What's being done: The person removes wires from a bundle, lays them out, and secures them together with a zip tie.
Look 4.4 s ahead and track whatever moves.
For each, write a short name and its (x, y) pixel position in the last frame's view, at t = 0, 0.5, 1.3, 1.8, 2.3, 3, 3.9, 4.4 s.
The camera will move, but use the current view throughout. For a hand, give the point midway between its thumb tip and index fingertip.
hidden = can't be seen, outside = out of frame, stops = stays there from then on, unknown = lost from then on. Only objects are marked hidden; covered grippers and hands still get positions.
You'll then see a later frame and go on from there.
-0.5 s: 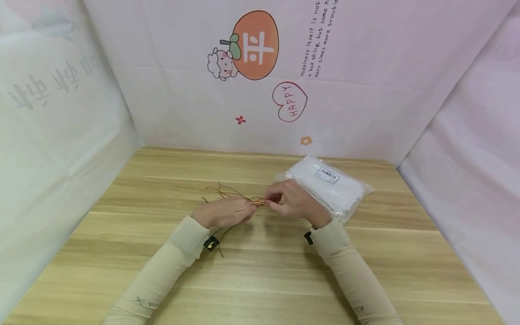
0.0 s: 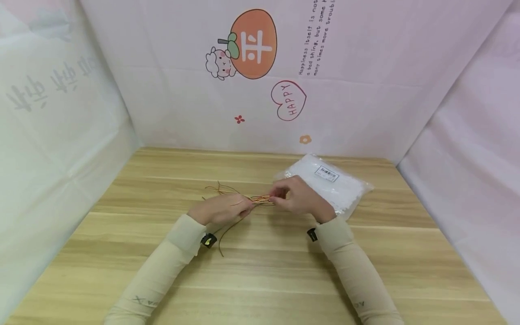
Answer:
thin orange-red wire: (260, 200) (257, 198) (259, 190) (256, 180) (257, 184) (258, 185) (255, 196) (257, 197)
left hand: (250, 210) (251, 208) (247, 192) (235, 181) (230, 184) (223, 187) (222, 193) (231, 194)
right hand: (273, 202) (264, 205) (280, 197) (288, 190) (296, 188) (302, 186) (292, 192) (293, 193)

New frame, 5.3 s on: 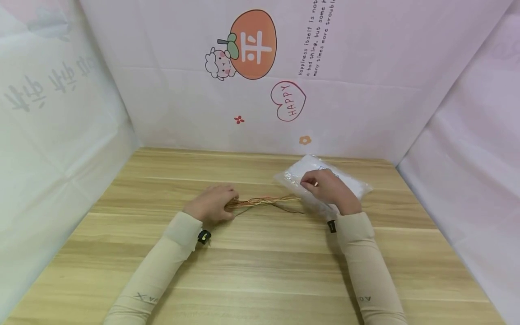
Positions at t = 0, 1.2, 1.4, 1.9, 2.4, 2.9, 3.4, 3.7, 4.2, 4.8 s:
white zip tie: hidden hidden hidden hidden (320, 173) (317, 173) (296, 213) (284, 216) (273, 214) (269, 222)
right hand: (307, 185) (317, 195) (318, 195) (317, 187) (314, 174) (302, 172) (280, 214) (274, 218) (269, 219) (269, 224)

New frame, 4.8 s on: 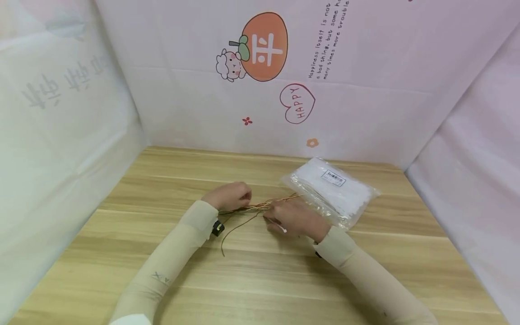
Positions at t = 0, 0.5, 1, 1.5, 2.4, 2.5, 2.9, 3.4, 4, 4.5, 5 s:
white zip tie: (276, 224) (275, 223) (266, 221) (263, 204) stops
left hand: (255, 202) (262, 200) (263, 199) (268, 192) (264, 192) stops
right hand: (275, 226) (273, 227) (275, 239) (268, 204) (264, 192) stops

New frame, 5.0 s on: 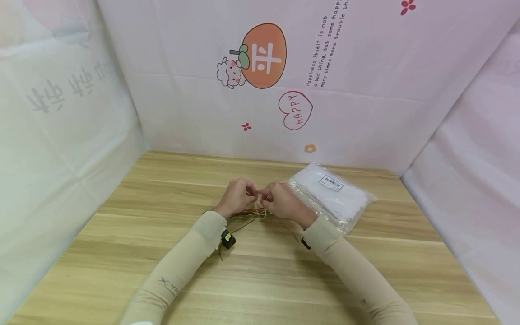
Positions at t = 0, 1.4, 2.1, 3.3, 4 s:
white zip tie: (261, 206) (263, 207) (261, 206) (261, 205) (263, 195)
left hand: (262, 197) (267, 197) (264, 203) (267, 204) (262, 211)
right hand: (264, 197) (265, 195) (273, 194) (264, 196) (271, 177)

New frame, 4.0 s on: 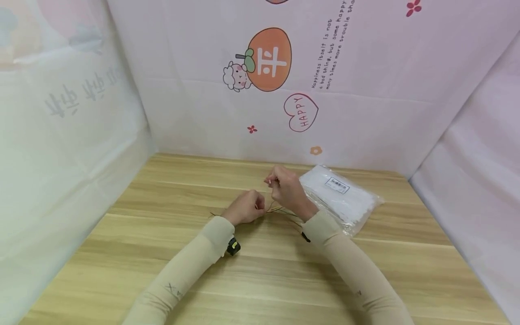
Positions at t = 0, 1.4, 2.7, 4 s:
bundle of thin colored wires: (267, 210) (261, 198) (260, 198) (261, 202)
white zip tie: (269, 197) (258, 181) (259, 194) (261, 193)
left hand: (268, 212) (261, 206) (235, 203) (226, 209)
right hand: (276, 179) (275, 204) (297, 205) (295, 205)

